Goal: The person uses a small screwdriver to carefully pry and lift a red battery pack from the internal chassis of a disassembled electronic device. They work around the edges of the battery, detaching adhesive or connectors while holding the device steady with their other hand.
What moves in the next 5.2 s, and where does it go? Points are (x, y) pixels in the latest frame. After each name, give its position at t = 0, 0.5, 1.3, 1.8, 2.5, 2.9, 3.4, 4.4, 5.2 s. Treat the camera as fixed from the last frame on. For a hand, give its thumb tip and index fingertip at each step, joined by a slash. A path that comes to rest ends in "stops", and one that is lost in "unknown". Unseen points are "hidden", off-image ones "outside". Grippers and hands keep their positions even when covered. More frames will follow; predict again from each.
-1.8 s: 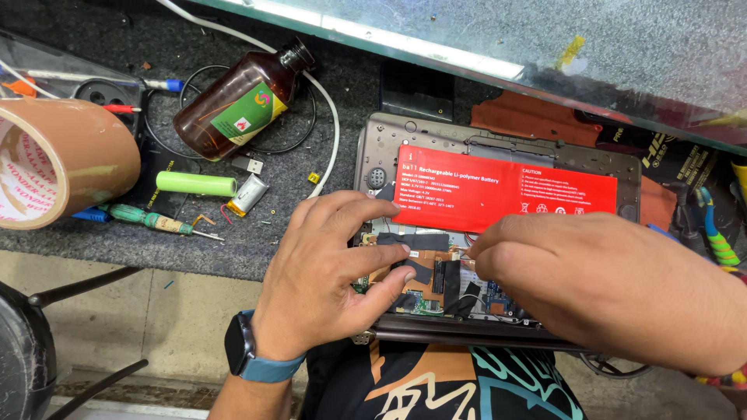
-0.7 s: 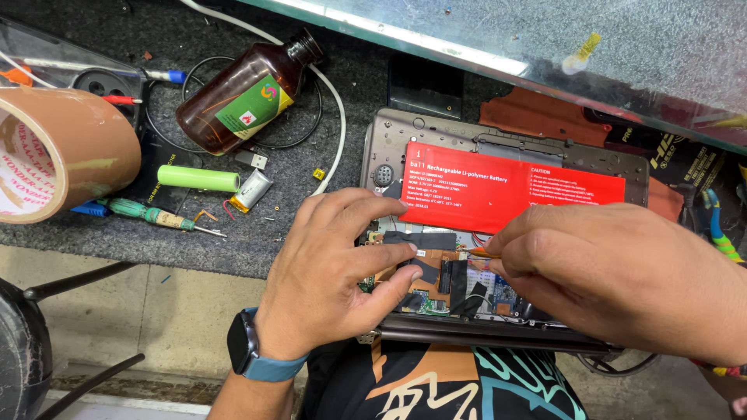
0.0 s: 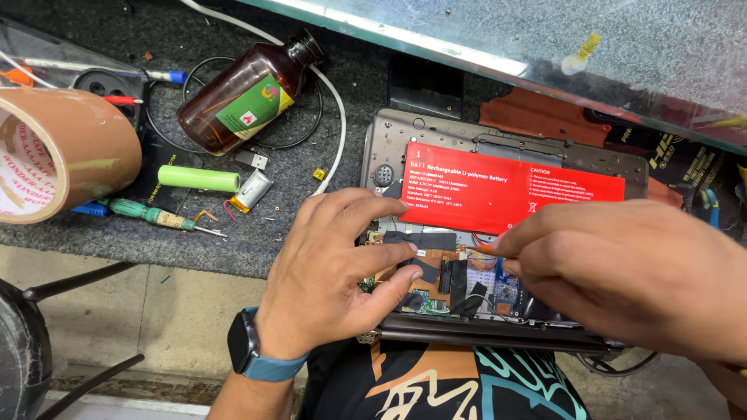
gold precision screwdriver with black cap: (488, 250) (540, 244) (622, 57) (656, 73) (659, 138) (578, 296) (560, 314) (524, 268) (544, 267)
left hand: (413, 277)/(405, 254) (437, 250)/(429, 226) (481, 39)/(477, 2) (504, 74)/(507, 30) (520, 129)/(497, 123) (474, 301)/(457, 280) (469, 313)/(456, 294) (442, 296)/(435, 257) (459, 272)/(445, 274)
right hand: (523, 286)/(532, 264) (533, 265)/(581, 271) (603, 71)/(673, 53) (628, 92)/(694, 80) (645, 152)/(714, 140) (570, 316)/(632, 334) (543, 329)/(616, 351) (520, 289)/(551, 274) (537, 287)/(575, 271)

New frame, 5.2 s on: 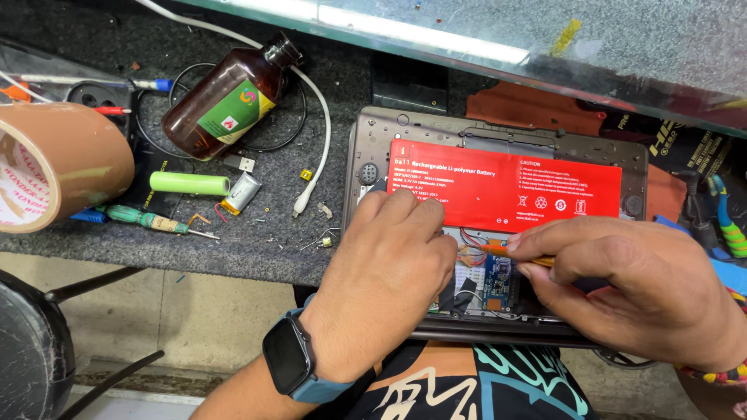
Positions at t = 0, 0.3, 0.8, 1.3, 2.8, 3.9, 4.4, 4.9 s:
gold precision screwdriver with black cap: (531, 259) (542, 258) (528, 262) (511, 257) (466, 247) (468, 257) (542, 205) (456, 244)
left hand: (448, 267)/(435, 268) (453, 261)/(442, 257) (444, 268)/(445, 249) (414, 285)/(421, 256) (478, 332)/(445, 252) (475, 332)/(446, 254) (481, 335)/(446, 261) (479, 334)/(443, 260)
right hand: (526, 279)/(560, 263) (531, 279)/(567, 259) (521, 285)/(555, 266) (508, 282)/(532, 263) (506, 303)/(477, 262) (502, 295)/(495, 262) (521, 233)/(514, 156) (468, 263)/(446, 229)

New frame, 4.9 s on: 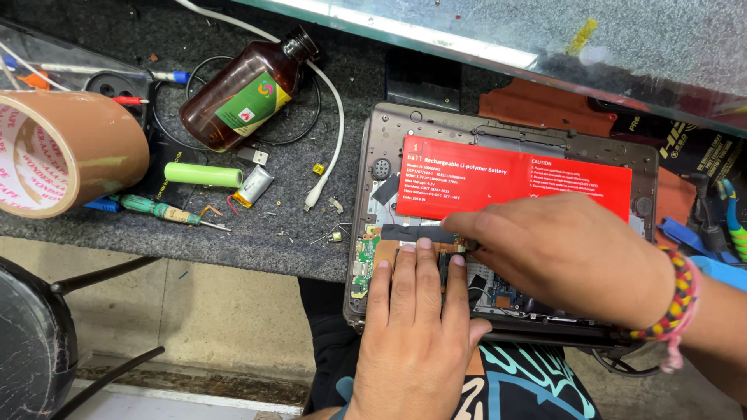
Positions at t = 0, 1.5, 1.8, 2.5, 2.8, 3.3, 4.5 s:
gold precision screwdriver with black cap: (467, 241) hidden hidden outside outside outside (518, 19)
left hand: (486, 333)/(452, 258) (481, 332)/(450, 260) (482, 332)/(449, 262) (484, 333)/(452, 263) (483, 342)/(451, 265) (457, 342)/(441, 272) (405, 315)/(407, 282)
right hand: (478, 261)/(457, 226) (483, 283)/(444, 248) (478, 270)/(444, 241) (706, 228)/(730, 218) (710, 257)/(746, 241) (730, 168)/outside (467, 34)/(481, 7)

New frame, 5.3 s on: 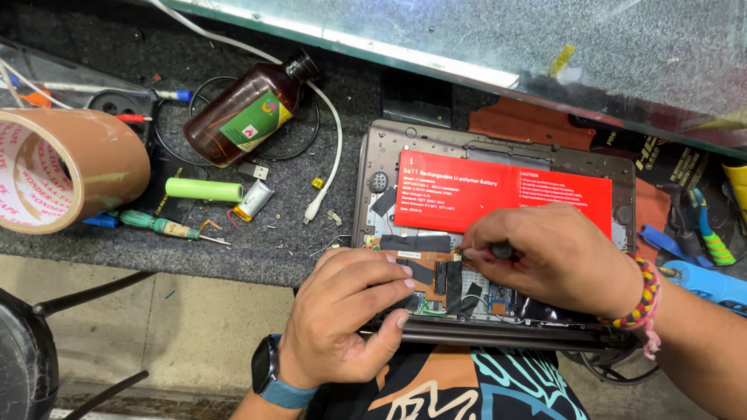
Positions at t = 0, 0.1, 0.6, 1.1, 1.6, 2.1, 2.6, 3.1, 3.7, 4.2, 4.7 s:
gold precision screwdriver with black cap: (496, 251) (491, 258) (500, 257) (484, 261) (500, 272) (519, 285) (520, 276) (561, 242) (479, 233) (466, 238) (442, 202)
left hand: (403, 313)/(407, 288) (402, 313)/(406, 288) (403, 315)/(407, 290) (404, 314)/(409, 290) (403, 312)/(409, 290) (451, 309)/(438, 286) (421, 290)/(421, 274) (390, 246)/(389, 233) (393, 247)/(391, 235) (393, 242)/(392, 225) (378, 246)/(388, 208)
right hand: (471, 267)/(475, 245) (468, 270)/(472, 248) (476, 264)/(474, 244) (466, 266)/(469, 246) (471, 265)/(458, 244) (470, 305)/(499, 283) (492, 290)/(498, 286) (600, 233)/(533, 221) (463, 251)/(462, 226) (440, 257)/(445, 229) (411, 231)/(418, 203)

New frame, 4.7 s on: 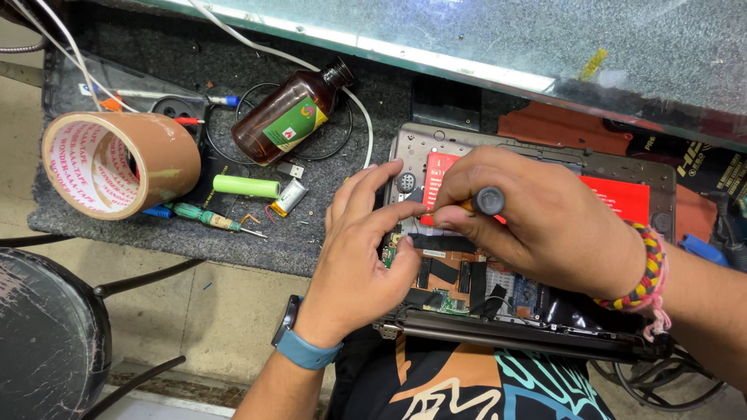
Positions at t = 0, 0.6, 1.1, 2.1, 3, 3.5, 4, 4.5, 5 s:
gold precision screwdriver with black cap: (473, 204) (468, 203) hidden hidden (492, 66) (469, 35) (487, 198) (493, 250) (496, 253)
left hand: (408, 245)/(419, 209) (402, 243)/(417, 208) (394, 232)/(404, 189) (391, 215)/(387, 175) (389, 212)/(385, 175) (385, 210)/(383, 176) (382, 212)/(383, 178) stops
right hand: (441, 231)/(449, 205) (435, 233)/(446, 206) (441, 220)/(446, 191) (425, 217)/(431, 181) (474, 109)/(458, 30) (455, 49)/(469, 43) (492, 219)/(489, 198) (508, 263)/(478, 238) (513, 267)/(474, 239)

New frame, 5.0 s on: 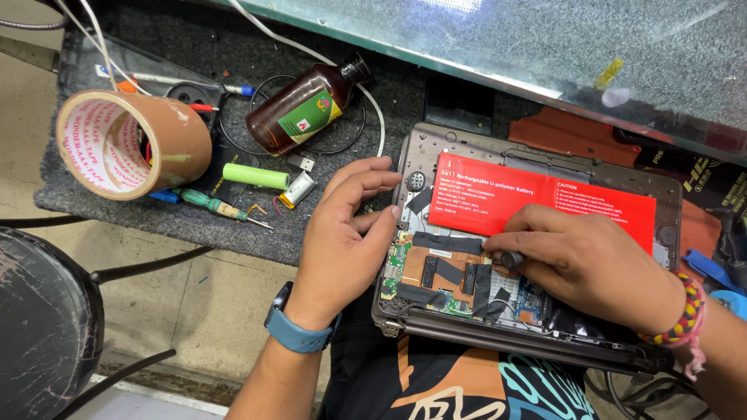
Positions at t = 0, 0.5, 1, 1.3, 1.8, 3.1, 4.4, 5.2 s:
gold precision screwdriver with black cap: (504, 258) (509, 275) (596, 225) (569, 245) (565, 269) (524, 254) (490, 250) hidden
right hand: (521, 273)/(483, 242) (531, 285)/(500, 258) (595, 229)/(578, 223) (561, 253)/(560, 238) (558, 287)/(554, 261) (528, 285)/(533, 257) (505, 275)/(474, 233) (516, 281)/(475, 255)

